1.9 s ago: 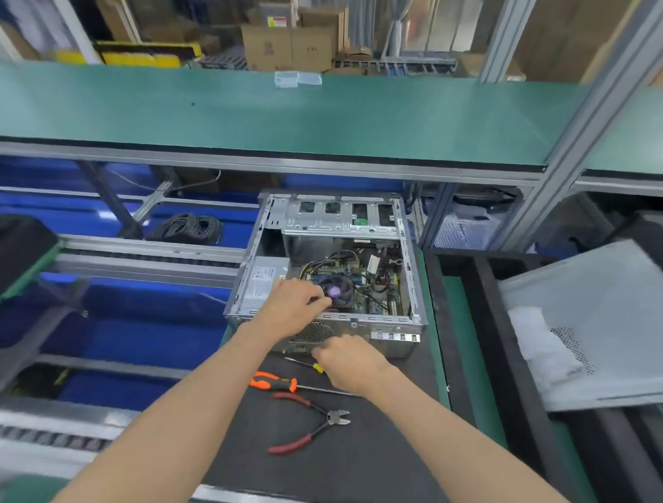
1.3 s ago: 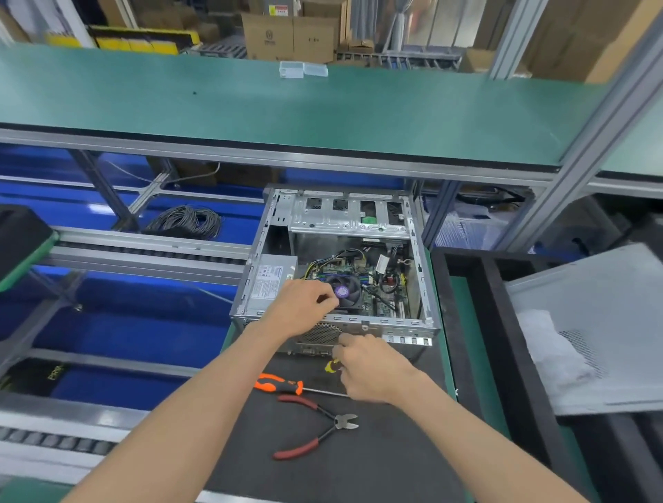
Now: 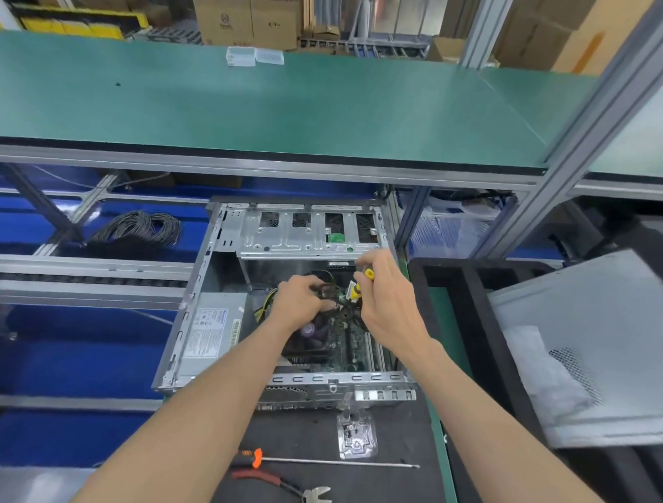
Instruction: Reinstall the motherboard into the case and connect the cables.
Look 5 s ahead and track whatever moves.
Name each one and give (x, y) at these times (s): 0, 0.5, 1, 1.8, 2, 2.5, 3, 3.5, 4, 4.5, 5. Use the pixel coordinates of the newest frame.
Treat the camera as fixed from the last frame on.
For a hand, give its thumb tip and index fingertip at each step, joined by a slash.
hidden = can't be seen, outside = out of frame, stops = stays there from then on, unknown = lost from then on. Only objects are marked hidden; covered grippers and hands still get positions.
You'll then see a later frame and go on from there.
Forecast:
yellow and black screwdriver: (358, 286) (347, 290) (342, 292) (337, 291) (335, 290) (337, 297) (331, 296) (326, 296) (331, 288) (337, 289) (295, 281)
left hand: (335, 302)/(326, 289) (314, 308)/(333, 313) (314, 307)/(333, 314) (309, 308)/(327, 319) (314, 306)/(336, 317) (312, 307)/(333, 319) (308, 309)/(317, 321) (308, 309)/(316, 318) (304, 310)/(318, 321) (309, 308)/(334, 320) (285, 297)/(278, 305)
right hand: (361, 271)/(360, 263) (347, 273)/(347, 265) (337, 276)/(344, 271) (319, 278)/(335, 275) (336, 294)/(334, 292) (342, 296)/(335, 301) (338, 297)/(330, 302) (327, 295)/(320, 291) (319, 288)/(330, 281) (337, 289)/(330, 282) (296, 269)/(294, 262)

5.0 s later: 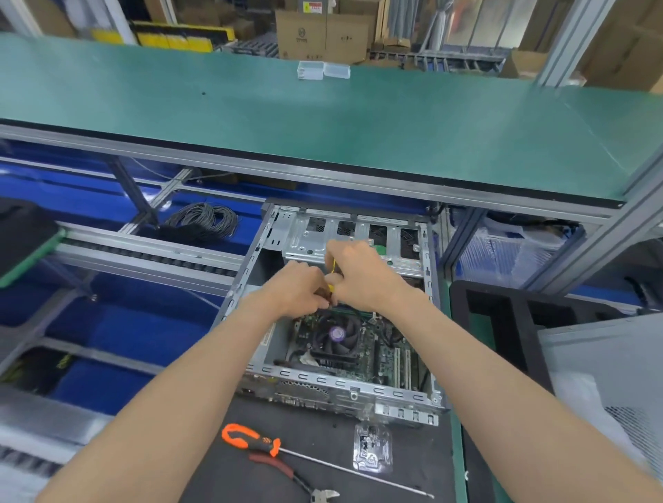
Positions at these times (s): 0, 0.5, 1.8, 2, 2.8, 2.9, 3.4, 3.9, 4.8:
yellow and black screwdriver: (331, 286) (311, 291) (307, 295) (307, 296) stops
left hand: (320, 300)/(313, 307) (310, 304)/(309, 302) (294, 306)/(301, 314) (295, 306)/(303, 313) (293, 306)/(302, 310) (296, 309)/(305, 313) (297, 310)/(300, 309) (298, 309)/(302, 313) (298, 311)/(304, 315)
right hand: (333, 274)/(333, 268) (314, 277)/(315, 273) (305, 291)/(302, 288) (304, 296)/(302, 290) (311, 296)/(304, 301) (313, 299)/(303, 298) (302, 302)/(299, 290) (301, 300)/(297, 291) (306, 304)/(297, 293)

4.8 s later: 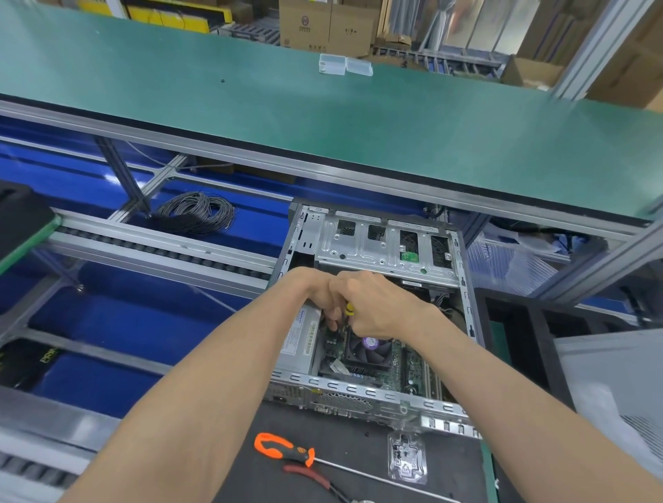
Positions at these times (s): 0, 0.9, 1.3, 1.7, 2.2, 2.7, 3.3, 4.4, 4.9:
yellow and black screwdriver: (349, 309) hidden hidden hidden hidden hidden hidden (347, 333) (343, 330)
left hand: (333, 317)/(340, 322) (336, 322)/(341, 324) (338, 320)/(348, 326) (337, 321)/(344, 324) (340, 318)/(348, 318) (340, 319)/(342, 313) (338, 315)/(343, 310) (344, 328)/(340, 327) (347, 342)/(340, 333)
right hand: (351, 313)/(342, 301) (348, 310)/(345, 314) (351, 300)/(354, 301) (337, 298)/(348, 281) (340, 296)/(349, 278) (335, 299)/(345, 280) (345, 300)/(347, 298) (345, 318)/(352, 312) (350, 332)/(338, 318)

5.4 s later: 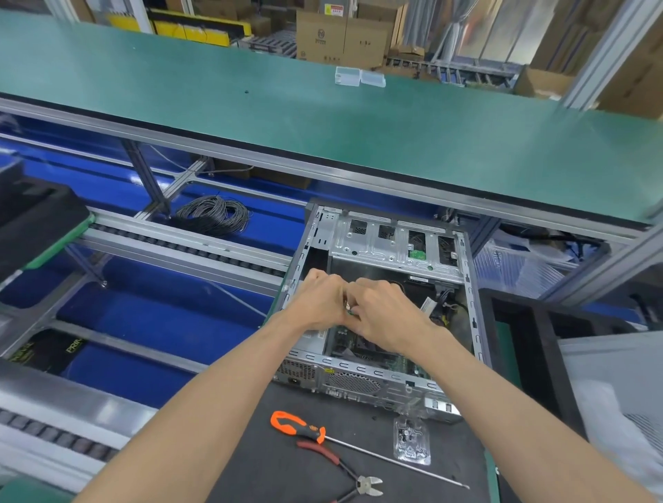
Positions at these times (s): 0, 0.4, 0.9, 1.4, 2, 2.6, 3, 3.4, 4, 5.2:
yellow and black screwdriver: (348, 305) (362, 308) (362, 309) (362, 313) (357, 316) (361, 318) (364, 319) (362, 319) (360, 319) hidden
left hand: (363, 326)/(351, 318) (373, 329)/(365, 321) (371, 332)/(362, 319) (369, 334)/(362, 323) (359, 330)/(339, 320) (359, 323)/(357, 322) (367, 331)/(358, 324) (367, 331)/(353, 328) (367, 327)/(351, 323) (365, 330)/(342, 321)
right hand: (349, 312)/(351, 303) (355, 297)/(362, 297) (357, 294)/(365, 295) (356, 302)/(363, 302) (353, 312)/(347, 312) (353, 312)/(362, 306) (368, 324)/(360, 312) (364, 325)/(355, 313) (362, 325)/(357, 311) (350, 307)/(362, 300)

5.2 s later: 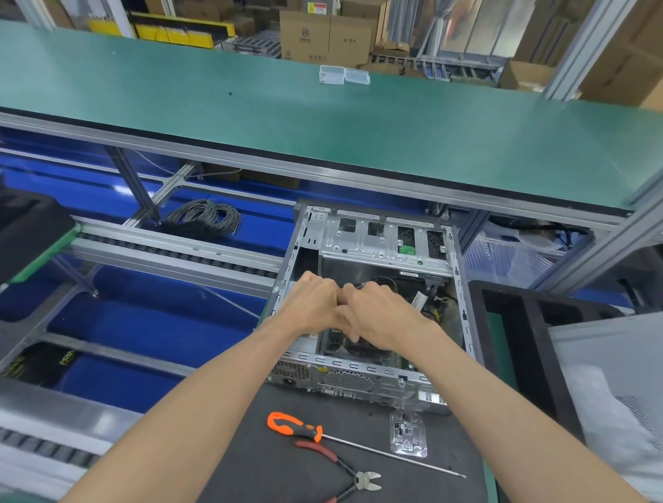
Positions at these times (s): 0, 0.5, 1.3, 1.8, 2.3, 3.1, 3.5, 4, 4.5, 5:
yellow and black screwdriver: hidden (421, 319) (416, 326) (418, 330) hidden hidden (403, 312) (408, 326) hidden hidden
left hand: (356, 328)/(333, 319) (377, 340)/(385, 311) (374, 362)/(381, 315) (375, 361)/(382, 313) (375, 358)/(381, 314) (386, 331)/(391, 335) (403, 338)/(402, 334) (414, 341)/(414, 335) (405, 337)/(399, 339) (398, 333)/(386, 338)
right hand: (340, 305)/(352, 298) (428, 310)/(424, 310) (424, 316)/(425, 317) (423, 318)/(427, 322) (408, 319)/(414, 313) (391, 299)/(392, 289) (397, 312)/(401, 307) (407, 323)/(406, 308) (411, 330)/(402, 316) (406, 327)/(397, 313)

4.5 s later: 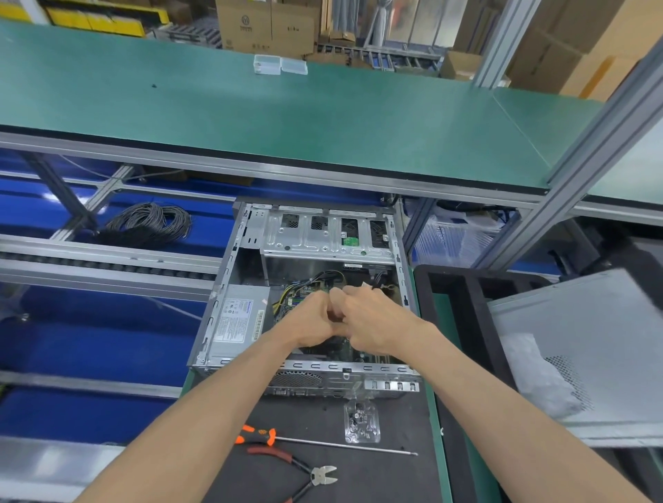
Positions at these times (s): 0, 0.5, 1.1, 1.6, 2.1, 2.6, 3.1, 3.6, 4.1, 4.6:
yellow and black screwdriver: hidden hidden hidden hidden hidden hidden hidden (350, 320) (352, 304) (365, 285)
left hand: (350, 329)/(344, 332) (343, 326)/(331, 332) (353, 326)/(361, 316) (351, 328)/(357, 324) (353, 328)/(351, 329) (350, 327)/(339, 330) (353, 325)/(346, 329) (338, 356)/(337, 311) (330, 360)/(334, 302) (326, 358)/(330, 305)
right hand: (353, 322)/(342, 309) (347, 320)/(338, 306) (340, 305)/(348, 290) (339, 307)/(344, 297) (344, 313)/(340, 301) (349, 315)/(338, 304) (357, 317)/(341, 309) (358, 319)/(342, 307) (352, 305)/(344, 298) (363, 281)/(364, 275)

